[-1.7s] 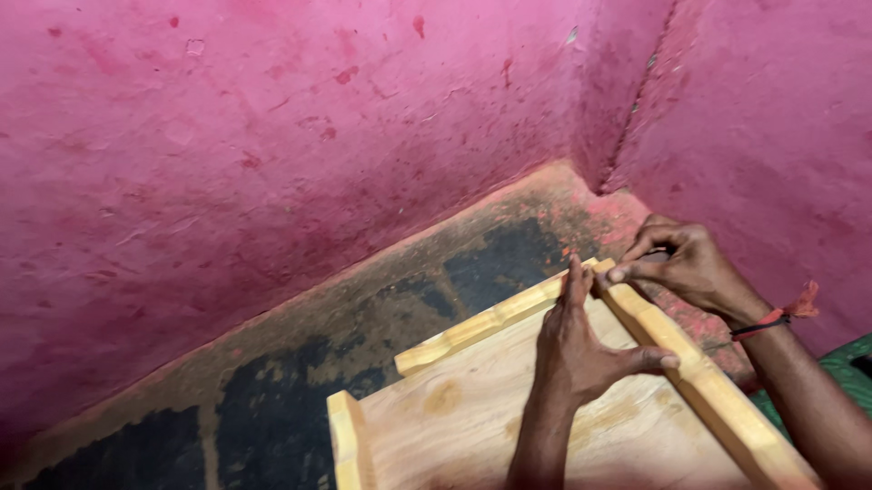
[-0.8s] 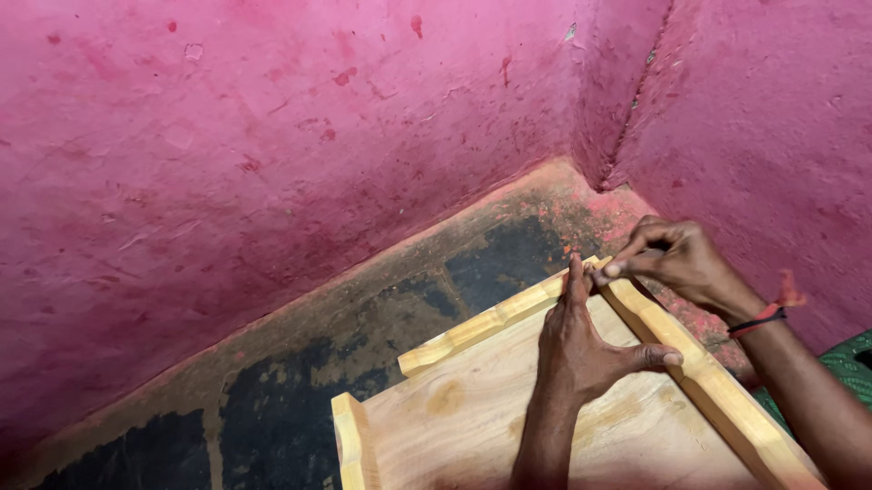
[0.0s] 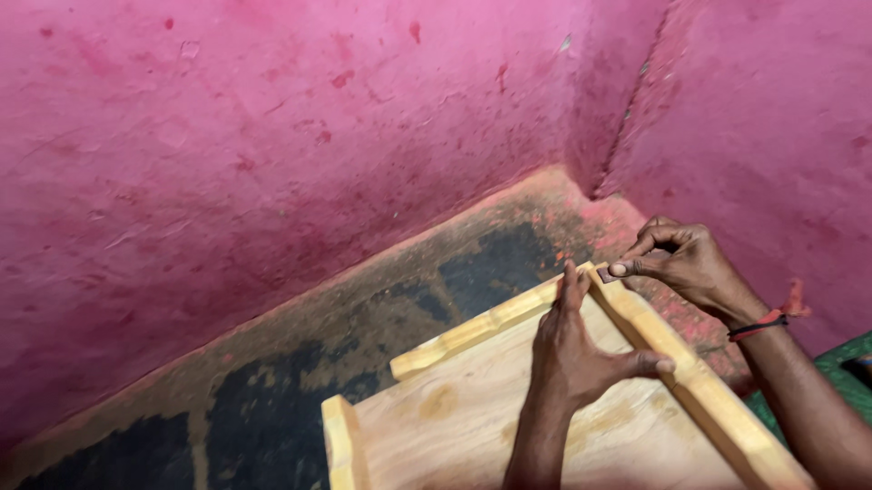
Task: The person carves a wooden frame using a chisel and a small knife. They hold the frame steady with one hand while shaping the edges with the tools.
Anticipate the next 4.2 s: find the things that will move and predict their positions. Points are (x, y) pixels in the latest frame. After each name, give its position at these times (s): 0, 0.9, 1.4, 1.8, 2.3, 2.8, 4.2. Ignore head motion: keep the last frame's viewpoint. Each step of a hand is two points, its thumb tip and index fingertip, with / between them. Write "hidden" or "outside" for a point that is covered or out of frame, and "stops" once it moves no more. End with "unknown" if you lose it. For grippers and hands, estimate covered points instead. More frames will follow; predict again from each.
folded brown sandpaper strip: (605, 274) (597, 216) (573, 304) (605, 284) (602, 272) (630, 301) (625, 300)
left hand: (671, 372)/(556, 263) (663, 339)/(574, 252) (559, 277)/(568, 273) (603, 282)/(585, 285) (608, 277)/(595, 281) (622, 295)/(604, 304) (610, 303)/(602, 304)
right hand: (614, 271)/(616, 266) (610, 219)/(612, 218) (655, 245)/(635, 234) (625, 280)/(605, 275) (632, 277)/(609, 273) stops

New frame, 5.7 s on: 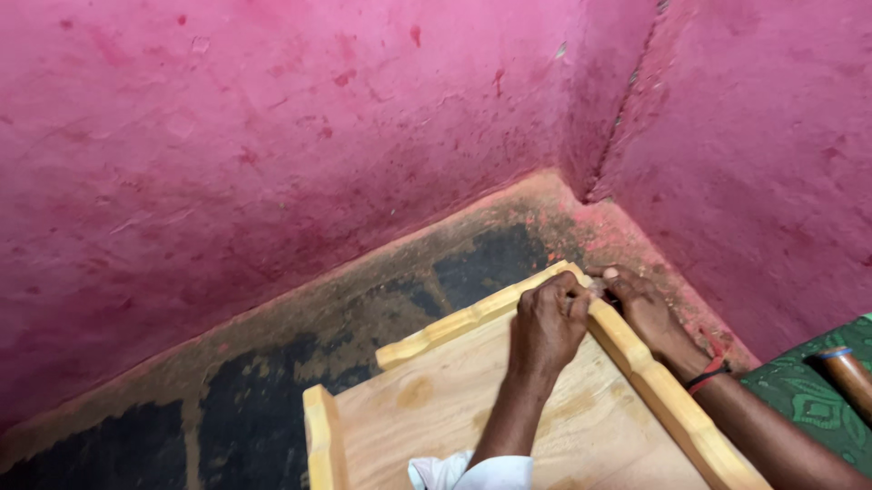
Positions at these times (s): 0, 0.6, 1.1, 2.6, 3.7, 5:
folded brown sandpaper strip: (594, 289) (584, 299) (579, 281) (578, 281) (584, 293) (559, 286)
left hand: (585, 298)/(576, 300) (577, 296)/(575, 300) (581, 278)/(573, 274) (582, 278)/(571, 280) (587, 290)/(576, 300) (560, 286)/(550, 299)
right hand: (615, 279)/(594, 279) (614, 284)/(592, 284) (614, 279)/(593, 283) (601, 358)/(590, 297) (599, 360)/(587, 297) (598, 360)/(584, 300)

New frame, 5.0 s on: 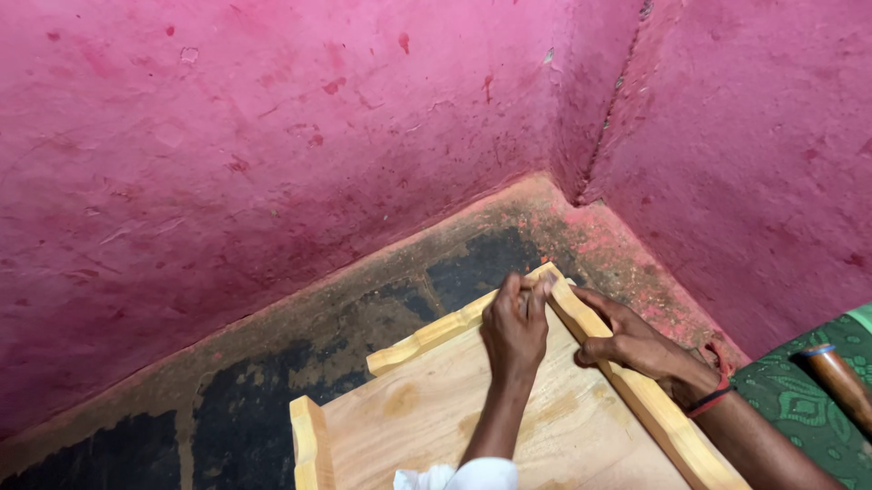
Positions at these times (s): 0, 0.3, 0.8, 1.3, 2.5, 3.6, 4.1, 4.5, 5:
folded brown sandpaper strip: (546, 282) (571, 313) (558, 289) (557, 293) (571, 306) (591, 307) (597, 291) (596, 295) (578, 299)
left hand: (547, 282)/(537, 294) (572, 314)/(560, 326) (556, 290)/(545, 306) (557, 291)/(544, 310) (564, 339)/(566, 301) (571, 344)/(599, 302) (568, 332)/(601, 299) (558, 337)/(601, 296) (547, 327)/(593, 299)
right hand: (586, 355)/(573, 296) (585, 354)/(571, 291) (583, 350)/(571, 291) (578, 349)/(569, 288) (598, 398)/(595, 315) (614, 392)/(599, 320) (614, 398)/(589, 324) stops

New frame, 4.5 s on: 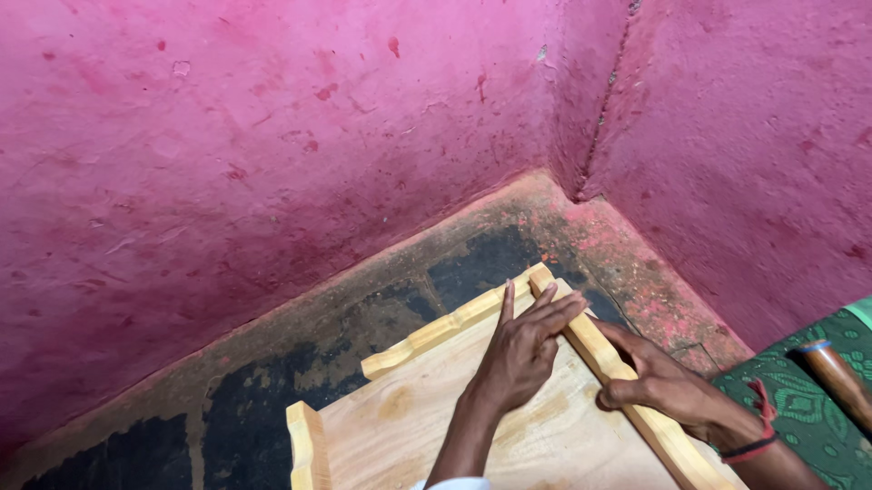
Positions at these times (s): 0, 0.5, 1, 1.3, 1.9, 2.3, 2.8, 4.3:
folded brown sandpaper strip: (576, 299) (560, 305) (582, 306) (563, 308) (564, 311) (566, 312) (569, 306) (566, 313)

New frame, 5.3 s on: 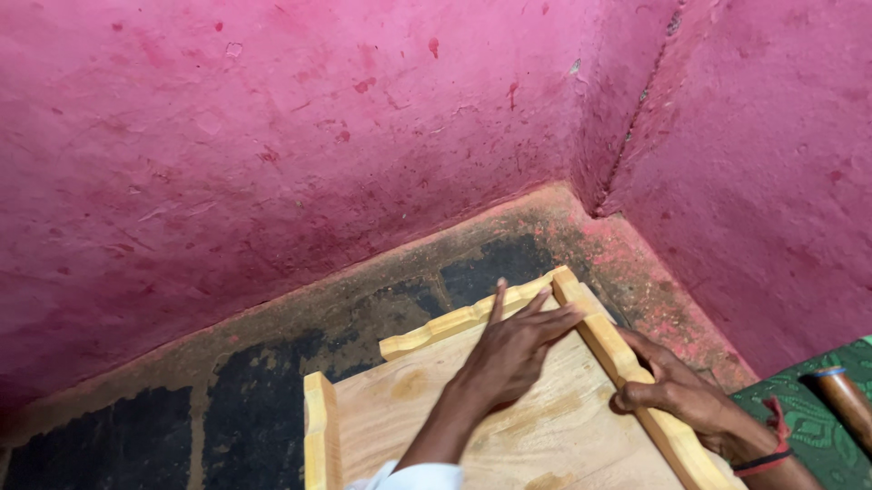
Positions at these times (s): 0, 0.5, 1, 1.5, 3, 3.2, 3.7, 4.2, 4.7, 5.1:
folded brown sandpaper strip: (574, 312) (580, 282) (629, 268) (581, 294) (580, 274) (574, 277) (594, 262) (589, 282) (694, 344) (730, 418)
left hand: (543, 334)/(581, 316) (576, 300)/(577, 287) (566, 291)/(533, 268) (555, 282)/(545, 269) (554, 280)/(542, 270) (552, 278)/(544, 270) (560, 277)/(548, 267) (554, 275)/(545, 261) (558, 272)/(554, 259) (573, 264)/(550, 261)
right hand: (615, 393)/(602, 333) (648, 291)/(625, 284) (638, 273)/(625, 252) (583, 292)/(583, 290) (591, 270)/(583, 265) (588, 280)/(579, 270) (599, 259)/(584, 253) (587, 292)/(571, 271) (697, 355)/(683, 333) (786, 420)/(797, 396)

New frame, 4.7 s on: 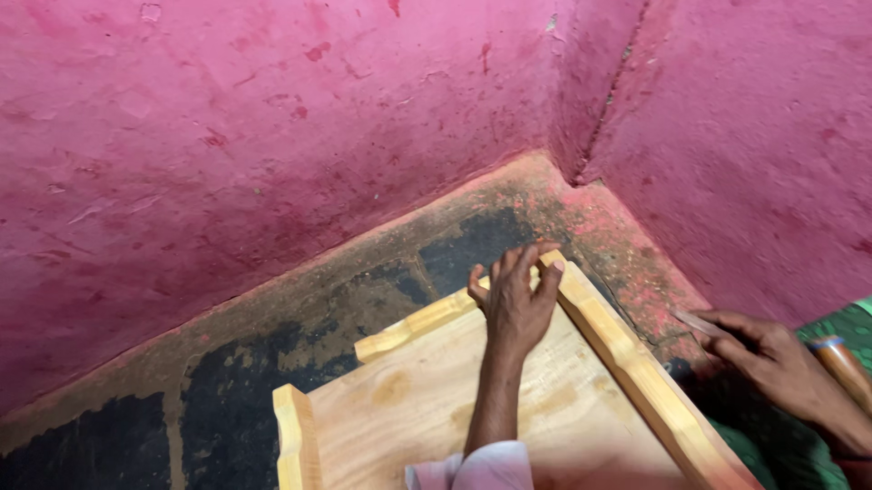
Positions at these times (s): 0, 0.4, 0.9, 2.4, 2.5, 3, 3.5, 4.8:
folded brown sandpaper strip: (700, 325) (738, 398) (738, 398) hidden hidden hidden hidden hidden
chisel with wooden handle and blue bands: (845, 370) (845, 370) outside (576, 168) (577, 168) (580, 164) (584, 159) (594, 170)
left hand: (561, 267)/(555, 251) (577, 257)/(550, 253) (591, 264)/(561, 262) (554, 232)/(553, 235) (553, 232)/(552, 235) (574, 269)/(561, 252) stops
right hand: (708, 342)/(691, 317) (802, 403)/(811, 375) (854, 404)/outside (583, 174)/(568, 168) (585, 171)/(569, 168) (591, 169)/(577, 173) (597, 166)/(583, 170) (610, 169)/(596, 176)

